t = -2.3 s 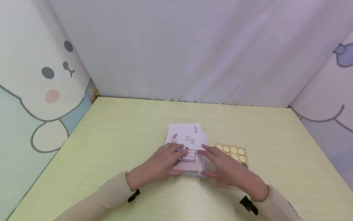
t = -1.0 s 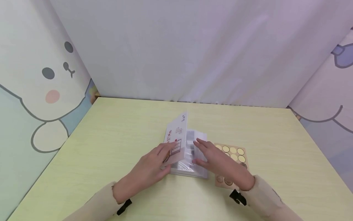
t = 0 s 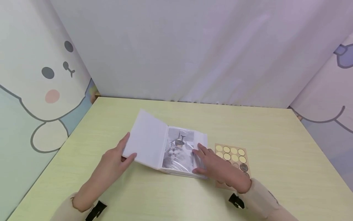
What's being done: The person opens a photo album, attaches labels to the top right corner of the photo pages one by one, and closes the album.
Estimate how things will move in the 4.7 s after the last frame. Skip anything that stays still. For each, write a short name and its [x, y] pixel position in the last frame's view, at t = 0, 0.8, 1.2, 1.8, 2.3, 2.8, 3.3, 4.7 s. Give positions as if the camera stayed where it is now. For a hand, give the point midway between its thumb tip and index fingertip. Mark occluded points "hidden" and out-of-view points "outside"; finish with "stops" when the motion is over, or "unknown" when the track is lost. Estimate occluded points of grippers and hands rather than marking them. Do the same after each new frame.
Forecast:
left hand: [130, 146] [126, 157] [127, 161] [150, 161] [171, 163] stops
right hand: [193, 162] [192, 164] [192, 164] [192, 164] [193, 162] [203, 152] [223, 156] [220, 164]

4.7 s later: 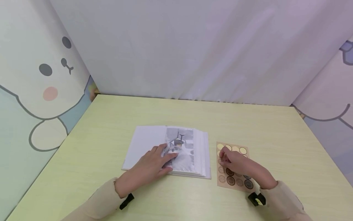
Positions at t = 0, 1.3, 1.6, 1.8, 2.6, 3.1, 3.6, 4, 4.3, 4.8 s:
round tan sticker: [221, 161] [222, 160] [222, 159] [223, 159] [208, 140] [194, 135] [190, 133] stops
right hand: [222, 163] [224, 161] [225, 161] [225, 161] [211, 140] [196, 133] [191, 132] stops

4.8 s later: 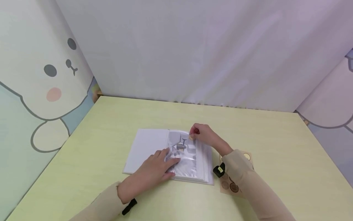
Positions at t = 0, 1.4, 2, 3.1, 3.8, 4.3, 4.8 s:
right hand: [192, 136] [191, 139] [194, 139] [197, 158] [194, 168] stops

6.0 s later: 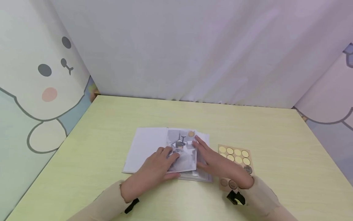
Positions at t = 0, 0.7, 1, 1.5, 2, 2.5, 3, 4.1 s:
left hand: [179, 168] [171, 163] [155, 161] [131, 159] [129, 166] [128, 167] [153, 166] [177, 171]
right hand: [195, 153] [193, 162] stops

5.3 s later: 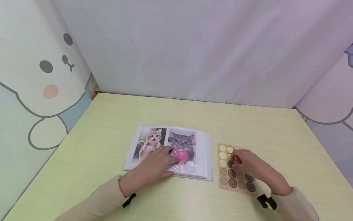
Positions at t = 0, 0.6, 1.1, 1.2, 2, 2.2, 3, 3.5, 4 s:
round dark brown sticker: [231, 164] [231, 164] [231, 164] [231, 164] [231, 164] [231, 164] [231, 164] [234, 162] [229, 154]
right hand: [234, 166] [233, 168] [233, 168] [233, 169] [233, 167] [233, 168] [234, 166] [237, 163] [231, 155]

